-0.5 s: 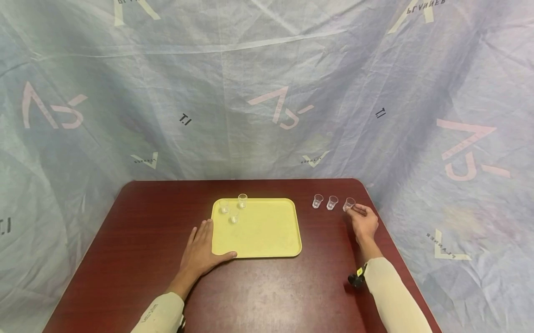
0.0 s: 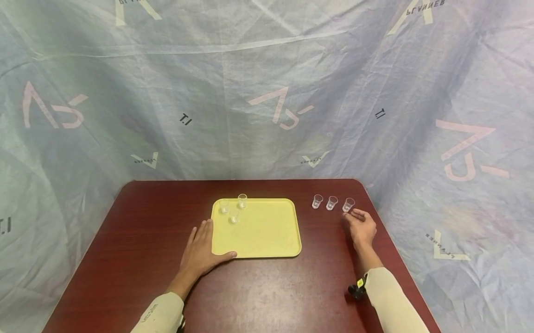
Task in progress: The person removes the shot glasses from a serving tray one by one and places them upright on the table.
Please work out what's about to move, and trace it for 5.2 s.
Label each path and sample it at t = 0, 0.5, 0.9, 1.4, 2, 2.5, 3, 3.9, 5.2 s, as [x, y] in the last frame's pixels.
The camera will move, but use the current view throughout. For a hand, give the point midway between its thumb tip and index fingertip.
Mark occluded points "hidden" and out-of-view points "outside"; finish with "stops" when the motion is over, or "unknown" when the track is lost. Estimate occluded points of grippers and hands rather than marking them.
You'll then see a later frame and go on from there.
right hand: [349, 212] [344, 215] [337, 217] [331, 217] [324, 214] [310, 211] [293, 211] [264, 215] [238, 216]

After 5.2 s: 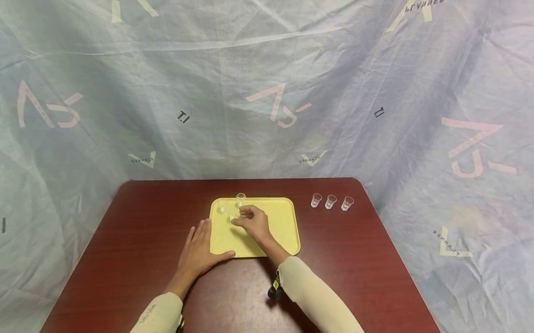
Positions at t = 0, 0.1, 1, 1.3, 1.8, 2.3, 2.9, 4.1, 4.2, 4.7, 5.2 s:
clear shot glass: [232, 216] [232, 216] [232, 215] [234, 214] [238, 217] [246, 216] [251, 214] [274, 206] [278, 206] [295, 208] [310, 210]
right hand: [236, 215] [235, 214] [231, 215] [233, 216] [238, 217] [246, 217] [250, 215] [274, 207] [278, 207] [296, 207] [312, 208]

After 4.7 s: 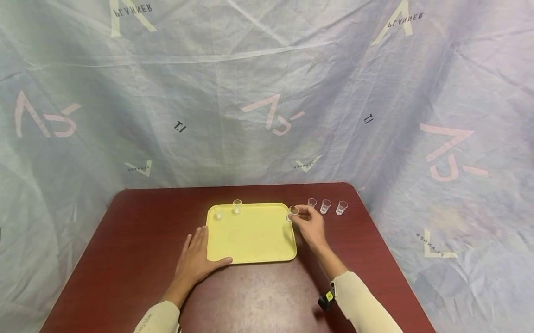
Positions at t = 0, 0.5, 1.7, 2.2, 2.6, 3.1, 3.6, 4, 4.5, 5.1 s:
clear shot glass: [292, 213] [307, 215] [315, 218] stops
right hand: [293, 212] [308, 213] [317, 216] [318, 218] [319, 224] [306, 227] [294, 224] [286, 221] [275, 217] [261, 212]

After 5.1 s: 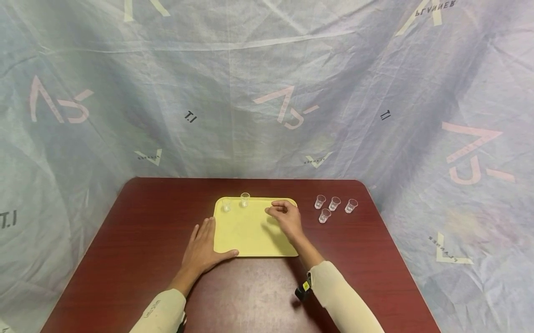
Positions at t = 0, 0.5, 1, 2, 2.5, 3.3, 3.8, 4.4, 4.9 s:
clear shot glass: [244, 200] [244, 200] [244, 200] [244, 198] [244, 200] [251, 205] [260, 208] [270, 216] [283, 218]
right hand: [269, 207] [262, 204] [256, 203] [244, 198] [244, 201] [251, 205] [260, 208] [269, 216] [283, 219]

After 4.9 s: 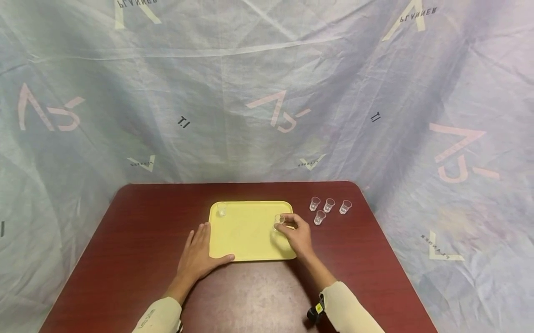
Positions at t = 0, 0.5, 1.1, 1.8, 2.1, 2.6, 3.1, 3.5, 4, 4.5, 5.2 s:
clear shot glass: [279, 221] [289, 223] [306, 222] [329, 222] [333, 221] stops
right hand: [278, 221] [291, 222] [308, 221] [331, 219] [334, 219] [334, 217] [334, 217] [336, 222] [334, 230] [325, 228] [310, 223]

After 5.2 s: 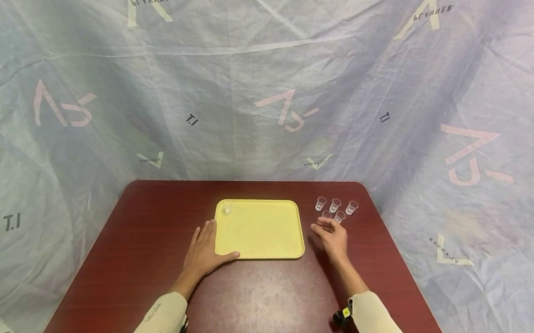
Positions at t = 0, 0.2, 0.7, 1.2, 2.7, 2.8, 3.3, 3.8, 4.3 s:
right hand: [316, 223] [311, 219] [297, 215] [283, 216] [240, 205] [237, 205] [231, 204] stops

